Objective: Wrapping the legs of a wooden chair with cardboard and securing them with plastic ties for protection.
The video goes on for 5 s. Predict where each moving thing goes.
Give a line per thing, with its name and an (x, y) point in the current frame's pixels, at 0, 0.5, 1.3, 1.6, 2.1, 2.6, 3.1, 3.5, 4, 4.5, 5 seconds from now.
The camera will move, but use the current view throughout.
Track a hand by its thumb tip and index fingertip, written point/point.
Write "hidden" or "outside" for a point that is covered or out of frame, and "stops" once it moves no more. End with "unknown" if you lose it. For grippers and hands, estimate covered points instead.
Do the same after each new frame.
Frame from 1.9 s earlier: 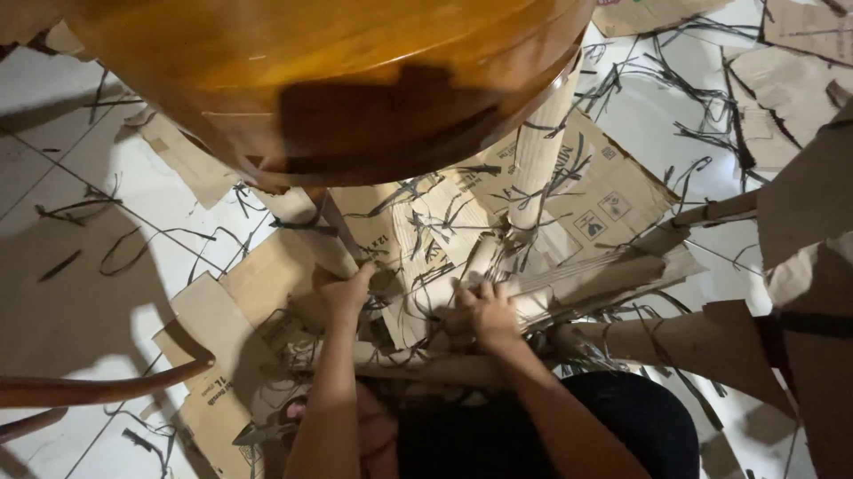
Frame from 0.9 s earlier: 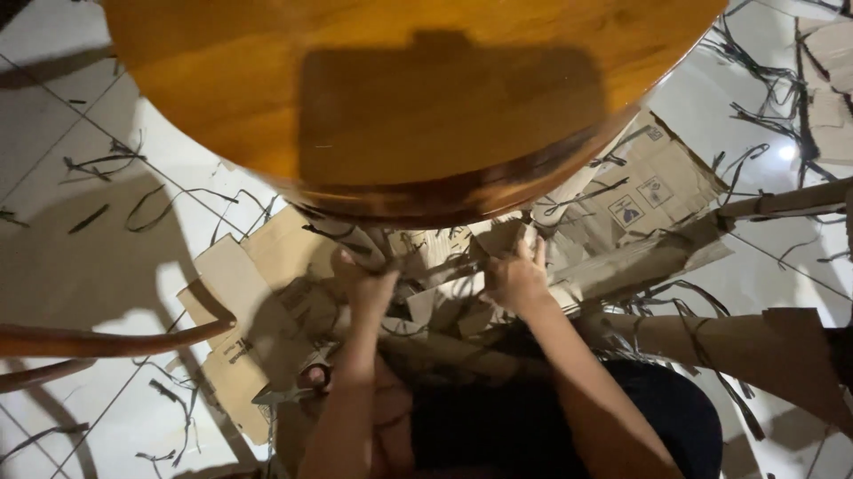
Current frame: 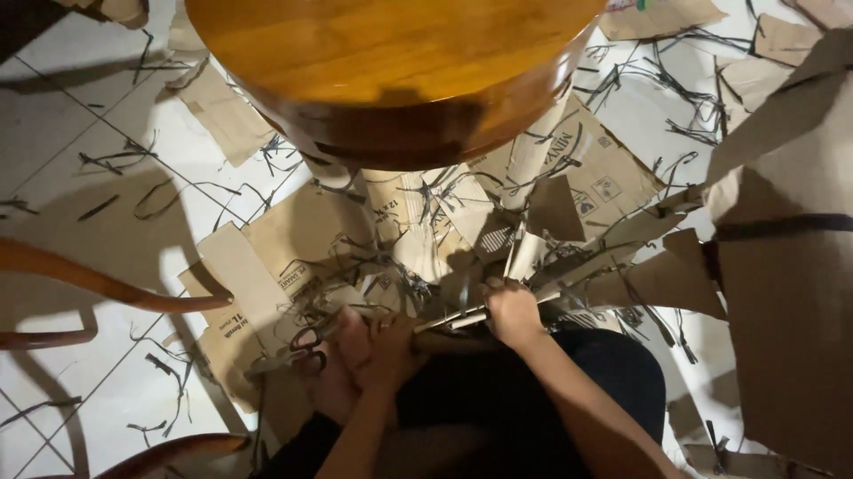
long rolled cardboard strip tangled with ties: (443, 338) (406, 326) (367, 276) (313, 254) (275, 256) (320, 274) stops
long flat cardboard strip: (580, 259) (580, 259) (580, 259) (580, 259) (580, 259) (580, 259) (543, 254) (541, 255) (536, 260) (528, 263) (526, 264)
left hand: (428, 356)/(426, 322) (390, 322)/(402, 314) (395, 344)/(375, 305) (360, 367)/(332, 331) (332, 368)/(307, 341) (395, 373)/(406, 359) (400, 372)/(410, 362) stops
right hand: (491, 312)/(486, 298) (493, 351)/(471, 301) (456, 299)/(462, 305) (406, 305)/(427, 300) (306, 306)/(311, 247) (504, 315)/(487, 281) (492, 310)/(495, 306) (493, 312)/(492, 306) (495, 310)/(496, 307) (490, 311)/(488, 310) (487, 311)/(479, 295)

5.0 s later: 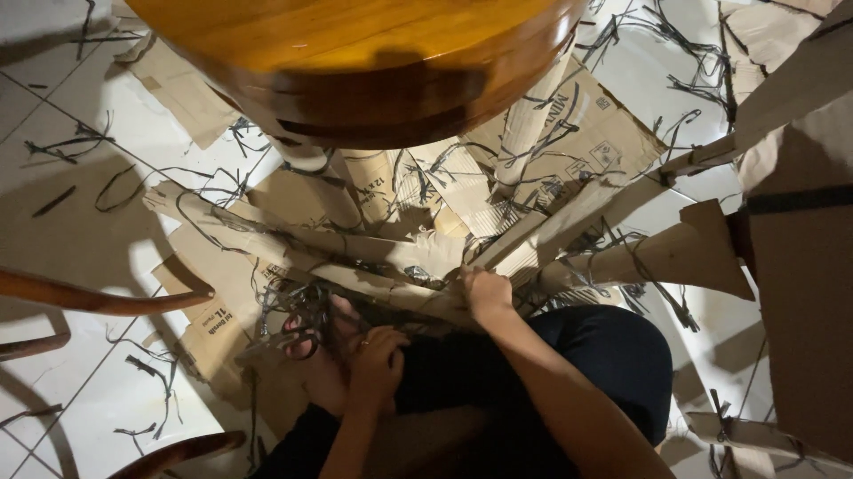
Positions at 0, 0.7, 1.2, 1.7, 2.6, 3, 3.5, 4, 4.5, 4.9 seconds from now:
long flat cardboard strip: (516, 236) (516, 237) (516, 235) (515, 235) (514, 235) (513, 232) (506, 229) (452, 235) (272, 234) (212, 249)
left hand: (397, 354)/(406, 345) (397, 353)/(407, 345) (397, 352)/(406, 344) (397, 352)/(407, 345) (397, 354)/(406, 346) (396, 352)/(405, 345) (398, 354)/(408, 342) (371, 352)/(369, 334) (256, 308)/(243, 286) (297, 332)/(288, 308)
right hand: (478, 286)/(469, 270) (478, 285)/(467, 265) (474, 280)/(470, 267) (476, 281)/(470, 258) (473, 279)/(470, 267) (473, 282)/(464, 259) (490, 257)/(480, 245) (445, 256)/(447, 236) (243, 225)/(237, 175) (381, 292)/(373, 284)

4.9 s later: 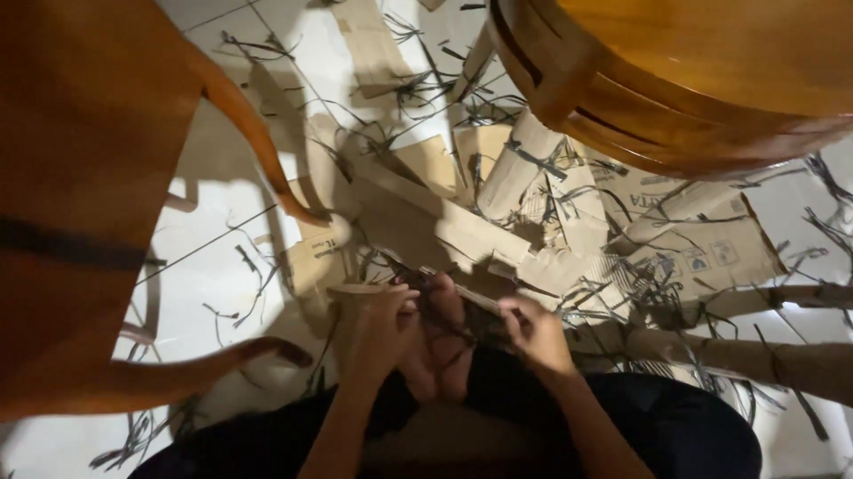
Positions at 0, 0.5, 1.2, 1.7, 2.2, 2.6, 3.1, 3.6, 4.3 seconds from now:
short cardboard piece: (477, 297) (490, 291) (475, 291) (455, 265) (474, 274) (467, 292) (467, 305) (449, 303) (437, 304)
left hand: (416, 314)/(417, 289) (406, 350)/(410, 322) (414, 354)/(420, 329) (415, 356)/(424, 338) (467, 365)/(459, 320) (474, 354)/(467, 328) (446, 324)/(431, 321) (412, 322)/(412, 319) (415, 333)/(414, 321)
right hand: (503, 314)/(498, 303) (459, 339)/(463, 310) (504, 297)/(510, 277) (526, 304)/(527, 288) (540, 307)/(542, 289) (533, 351)/(522, 308) (516, 308)/(531, 361) (477, 341)/(486, 326) (461, 319)/(457, 314)

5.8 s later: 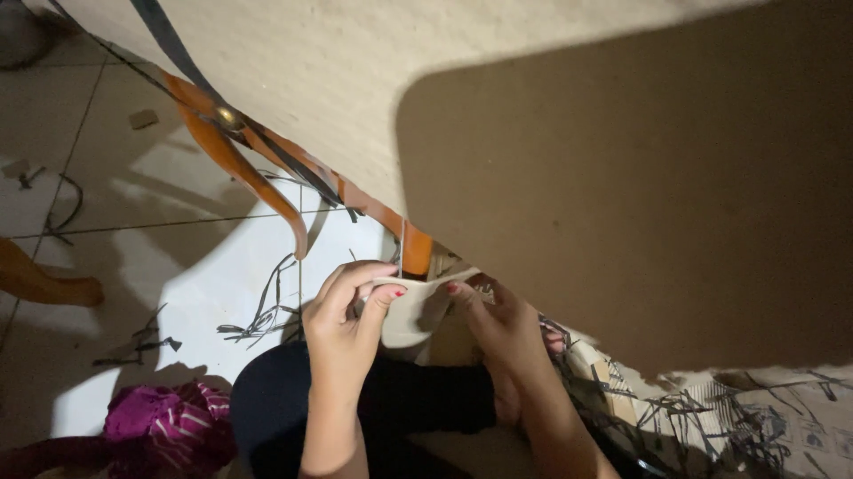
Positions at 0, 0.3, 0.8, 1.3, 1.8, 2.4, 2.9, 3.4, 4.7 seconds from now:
short cardboard piece: (424, 285) (419, 291) (397, 288) (396, 282) (397, 284) (408, 283) (398, 283) (412, 278) (394, 292)
left hand: (402, 281)/(396, 271) (410, 319)/(392, 305) (366, 306)/(367, 297) (385, 289)/(372, 275) (394, 290)/(378, 269) (390, 277)/(392, 248) (377, 272)/(392, 253) (385, 264)/(399, 244) (371, 266)/(387, 245)
right hand: (434, 283)/(461, 270) (458, 309)/(467, 308) (428, 282)/(426, 280) (415, 273)/(423, 264) (402, 292)/(407, 257) (420, 299)/(430, 272) (477, 347)/(480, 353) (488, 319)/(497, 308) (497, 296)/(491, 279)

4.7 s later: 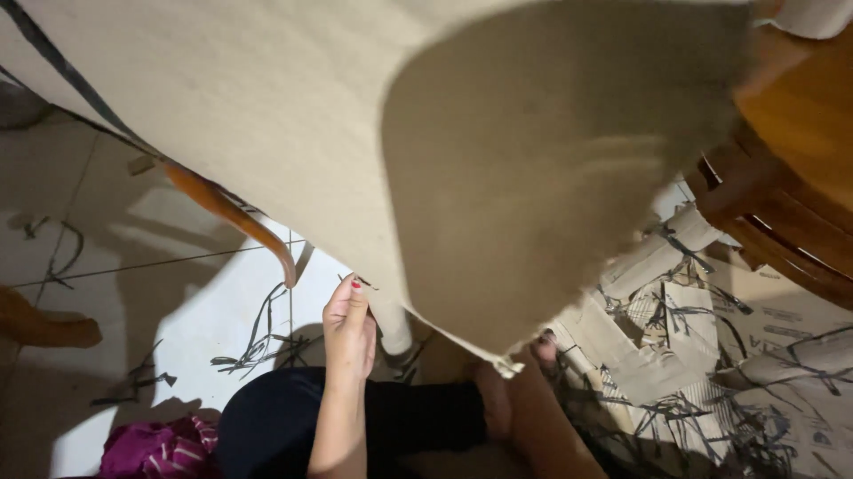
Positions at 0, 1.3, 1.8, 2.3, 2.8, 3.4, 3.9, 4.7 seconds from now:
black plastic tie: hidden (434, 288) (399, 293) (388, 294) (333, 308) (347, 335) (358, 330) (395, 308)
left hand: (357, 282)/(372, 262) (364, 287)/(378, 262) (368, 290)/(375, 266) (378, 287)/(376, 256) (377, 297)/(378, 300) (390, 313)/(387, 308) (380, 343)/(380, 349) (391, 321)/(400, 313)
right hand: (484, 305)/(477, 290) (466, 283)/(465, 286) (416, 304)/(412, 295) (405, 295)/(400, 308) (393, 306)/(408, 300) (394, 344)/(394, 334) (386, 329)/(384, 325) (396, 356)/(387, 343)

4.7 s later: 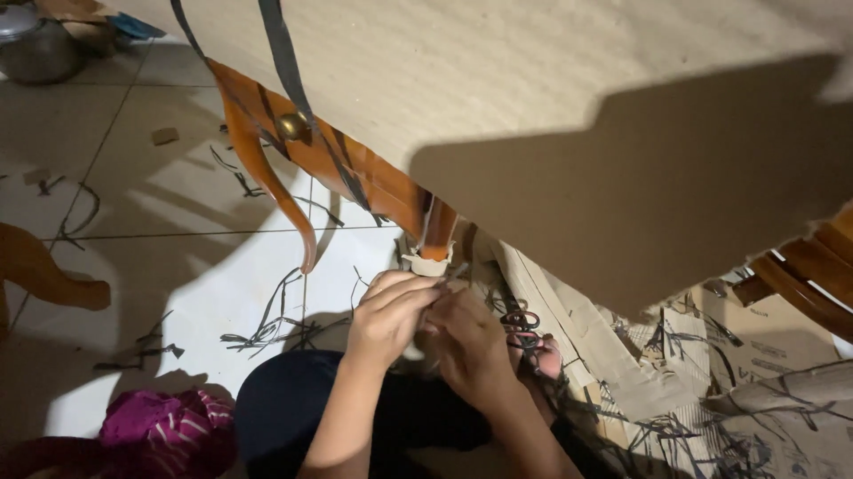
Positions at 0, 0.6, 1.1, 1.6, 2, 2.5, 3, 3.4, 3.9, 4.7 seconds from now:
black plastic tie: (433, 287) (405, 304) (412, 293) (410, 288) (411, 282) (414, 283) (417, 290) (414, 288) (403, 281) (408, 279)
left hand: (425, 301)/(436, 294) (415, 283)/(426, 286) (422, 301)/(413, 269) (397, 294)/(394, 291) (403, 301)/(414, 308) (405, 302)/(415, 296) (419, 316)/(411, 312) (404, 298)/(404, 295) (388, 279)/(386, 282) (414, 286)/(404, 280)
right hand: (429, 333)/(424, 318) (432, 291)/(429, 285) (435, 284)/(430, 281) (427, 310)/(426, 300) (430, 309)/(425, 307) (429, 320)/(420, 303) (430, 317)/(424, 299) (433, 310)/(423, 297) (425, 315)/(420, 310) (466, 272)/(466, 278)

